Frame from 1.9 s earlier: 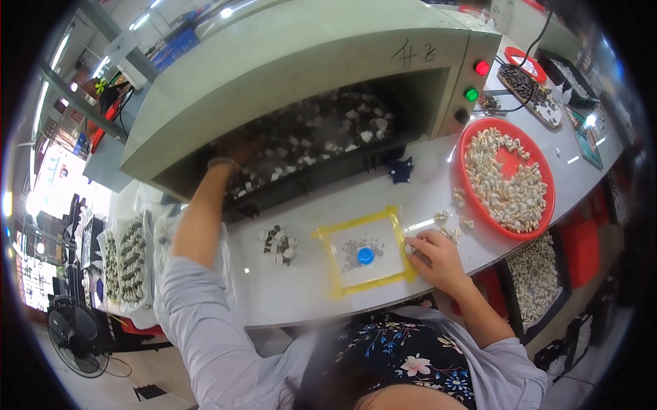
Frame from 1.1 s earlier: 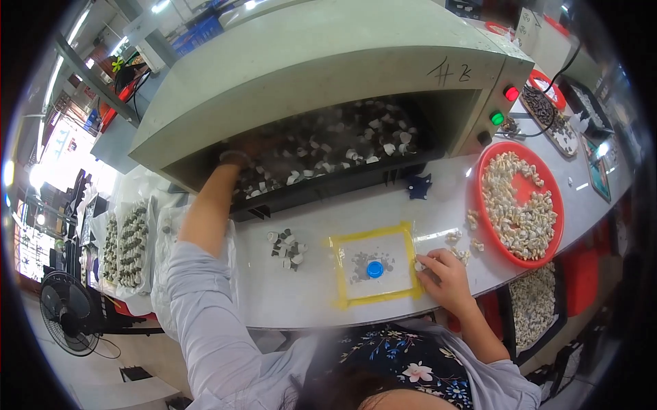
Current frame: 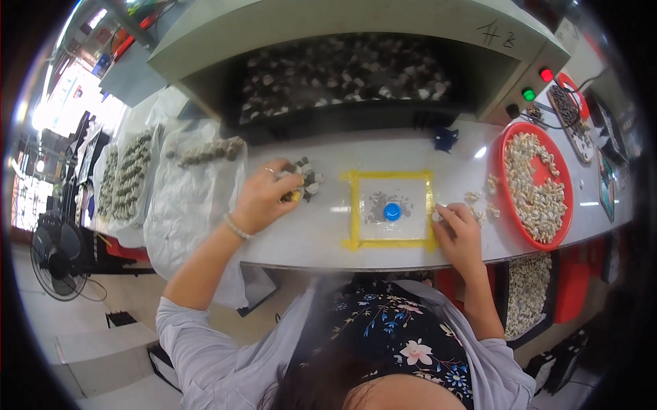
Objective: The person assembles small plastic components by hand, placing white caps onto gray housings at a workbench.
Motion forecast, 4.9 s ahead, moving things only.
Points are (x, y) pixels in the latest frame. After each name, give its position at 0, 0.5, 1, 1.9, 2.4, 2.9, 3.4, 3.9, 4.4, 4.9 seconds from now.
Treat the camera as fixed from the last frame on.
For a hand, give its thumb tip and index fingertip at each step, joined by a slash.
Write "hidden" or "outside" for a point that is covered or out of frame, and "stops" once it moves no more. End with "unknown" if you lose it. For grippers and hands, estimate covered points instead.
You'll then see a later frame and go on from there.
white and gold plastic cap piece: (437, 216) (433, 225) (438, 222) (395, 211) (397, 209) (398, 217) (385, 230) (389, 238) (388, 237) (224, 197)
gray and white housing: hidden hidden (268, 230) (355, 233) (364, 234) (372, 231) (375, 234) (379, 240) (374, 238) (220, 210)
handful of gray and white housings: (291, 184) (292, 197) (282, 204) hidden hidden hidden hidden hidden hidden hidden
left hand: (292, 194)/(298, 180) (300, 213)/(297, 181) (278, 237)/(265, 218) (350, 246)/(350, 223) (362, 248)/(361, 226) (362, 236)/(370, 221) (366, 237)/(374, 225) (371, 242)/(377, 231) (368, 244)/(371, 232) (224, 221)/(210, 207)
right hand: (439, 226)/(440, 208) (437, 231)/(437, 219) (439, 228)/(439, 216) (401, 219)/(397, 209) (402, 215)/(398, 202) (401, 224)/(396, 209) (392, 239)/(384, 221) (396, 245)/(388, 228) (426, 235)/(426, 216) (473, 213)/(465, 191)

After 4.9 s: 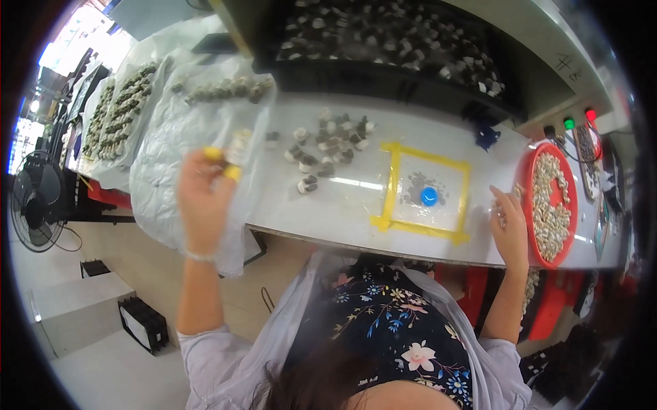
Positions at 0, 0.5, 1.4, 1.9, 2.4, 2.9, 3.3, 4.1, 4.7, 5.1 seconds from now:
white and gold plastic cap piece: (240, 142) (176, 91) hidden hidden hidden hidden hidden hidden hidden hidden
gray and white housing: (231, 158) (173, 98) hidden hidden hidden hidden hidden hidden hidden hidden
white and gold plastic cap piece: hidden (475, 214) (432, 197) (431, 196) (423, 213) (433, 202) (433, 192) (414, 219) (404, 212) (252, 139)
gray and white housing: (307, 184) (307, 184) (314, 194) (384, 215) (402, 216) (398, 211) (400, 221) (400, 220) (394, 214) (240, 151)
left hand: (234, 173)/(220, 152) (177, 104)/(172, 95) (314, 207)/(317, 189) (380, 223)/(384, 205) (392, 216)/(398, 206) (390, 215)/(398, 201) (387, 211)/(399, 210) (391, 213)/(400, 212) (384, 216)/(387, 208) (236, 159)/(229, 142)
right hand: (497, 215)/(495, 192) (472, 222)/(478, 211) (437, 203)/(436, 190) (435, 206)/(432, 192) (430, 220)/(429, 203) (434, 213)/(433, 196) (439, 201)/(439, 187) (419, 230)/(418, 210) (463, 223)/(467, 209) (501, 226)/(504, 216)

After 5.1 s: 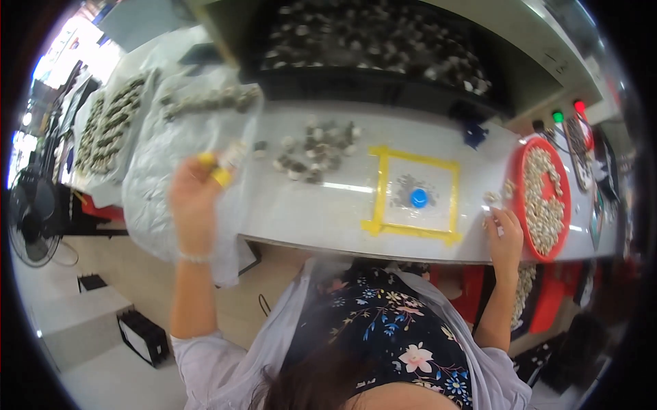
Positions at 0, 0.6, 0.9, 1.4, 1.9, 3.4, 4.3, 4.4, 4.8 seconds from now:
white and gold plastic cap piece: (236, 152) (153, 116) hidden hidden hidden hidden hidden hidden hidden
gray and white housing: (225, 164) (151, 122) hidden hidden hidden hidden hidden hidden hidden
white and gold plastic cap piece: hidden (475, 208) (469, 208) (456, 207) (415, 196) (408, 223) (156, 143) (142, 139) hidden
gray and white housing: hidden hidden hidden (290, 183) (346, 214) (394, 227) (172, 155) (138, 144) hidden
left hand: (222, 172)/(214, 156) (156, 123)/(150, 118) (209, 134)/(202, 120) (287, 195)/(292, 176) (345, 225)/(343, 208) (383, 236)/(390, 219) (179, 161)/(169, 146) (149, 148)/(141, 137) (149, 127)/(145, 118)
right hand: (491, 220)/(494, 209) (478, 215)/(479, 204) (471, 216)/(471, 204) (461, 215)/(463, 203) (423, 204)/(419, 194) (412, 235)/(409, 217) (491, 221)/(496, 207) (489, 220)/(493, 205) (489, 220)/(489, 204)

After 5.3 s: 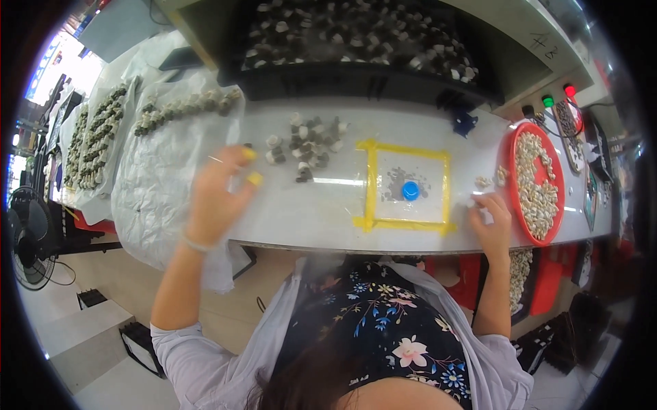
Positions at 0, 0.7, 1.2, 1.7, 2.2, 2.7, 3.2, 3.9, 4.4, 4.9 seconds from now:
white and gold plastic cap piece: (474, 201) (409, 190) (416, 195) (403, 211) (402, 218) hidden hidden (145, 110) hidden hidden
gray and white housing: hidden (334, 198) (384, 213) (386, 216) (388, 221) (163, 169) (152, 145) (142, 117) hidden hidden
white and gold plastic cap piece: hidden hidden hidden hidden hidden (484, 184) (473, 187) (466, 197) (460, 190) (414, 191)
gray and white housing: hidden hidden hidden hidden hidden hidden hidden hidden (273, 162) (300, 206)
left hand: (244, 178)/(240, 154) (331, 205)/(328, 187) (374, 220)/(376, 203) (377, 223)/(378, 205) (381, 227)/(380, 213) (170, 173)/(158, 161) (132, 134)/(127, 128) (150, 127)/(144, 117) (268, 174)/(276, 160) (297, 220)/(301, 201)
right hand: (476, 211)/(475, 198) (419, 196)/(413, 188) (422, 204)/(416, 186) (410, 221)/(402, 203) (412, 226)/(405, 205) (486, 189)/(482, 170) (473, 192)/(471, 173) (468, 205)/(473, 193) (463, 198)/(465, 185) (425, 197)/(419, 186)

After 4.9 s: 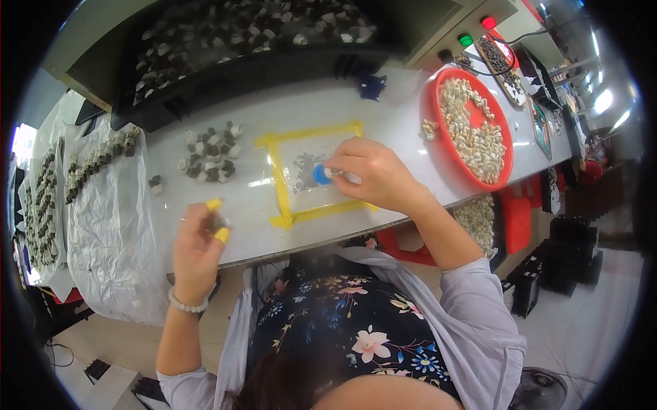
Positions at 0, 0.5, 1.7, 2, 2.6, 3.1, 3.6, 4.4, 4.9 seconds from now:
white and gold plastic cap piece: (331, 172) (325, 172) (317, 207) (315, 205) (286, 207) (91, 213) (70, 169) hidden hidden
gray and white housing: (220, 220) (284, 217) (305, 212) (301, 212) (272, 215) (86, 221) (71, 177) hidden hidden
left hand: (221, 235)/(219, 216) (279, 225)/(276, 204) (303, 220)/(303, 207) (297, 222)/(293, 206) (266, 225)/(259, 208) (86, 222)/(81, 211) (73, 177)/(67, 168) (79, 155)/(82, 144) (94, 144)/(98, 148)
right hand: (344, 175)/(334, 166) (339, 178)/(328, 169) (331, 210)/(319, 193) (394, 167)/(398, 140) (400, 141)/(411, 120) (455, 123)/(468, 106) (461, 124)/(468, 111) stops

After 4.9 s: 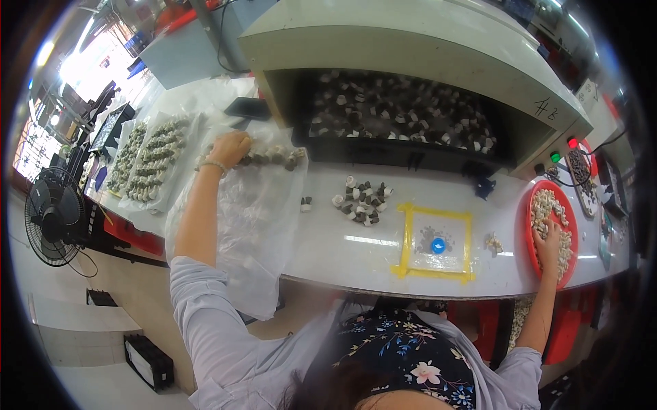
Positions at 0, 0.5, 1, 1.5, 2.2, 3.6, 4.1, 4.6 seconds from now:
translucent glue bottle: hidden hidden hidden (517, 193) (465, 259) (516, 192) (509, 198) (509, 198)
gray and white housing: hidden hidden hidden (360, 224) (360, 224) (360, 224) (365, 234) (425, 253)
white and gold plastic cap piece: hidden hidden hidden hidden hidden hidden (494, 242) (469, 256)
left hand: (246, 140)/(245, 144) (308, 195)/(309, 179) (304, 218)/(313, 201) (336, 238)/(327, 204) (348, 245)/(340, 209) (337, 242)/(334, 214) (336, 241)/(337, 224) (390, 260)/(395, 246)
right hand: (537, 232)/(546, 222) (536, 228)/(546, 218) (526, 215)/(540, 198) (504, 200)/(507, 190) (459, 267)/(466, 256) (505, 195)/(515, 188) (500, 247)/(507, 232) (469, 261)/(471, 247)

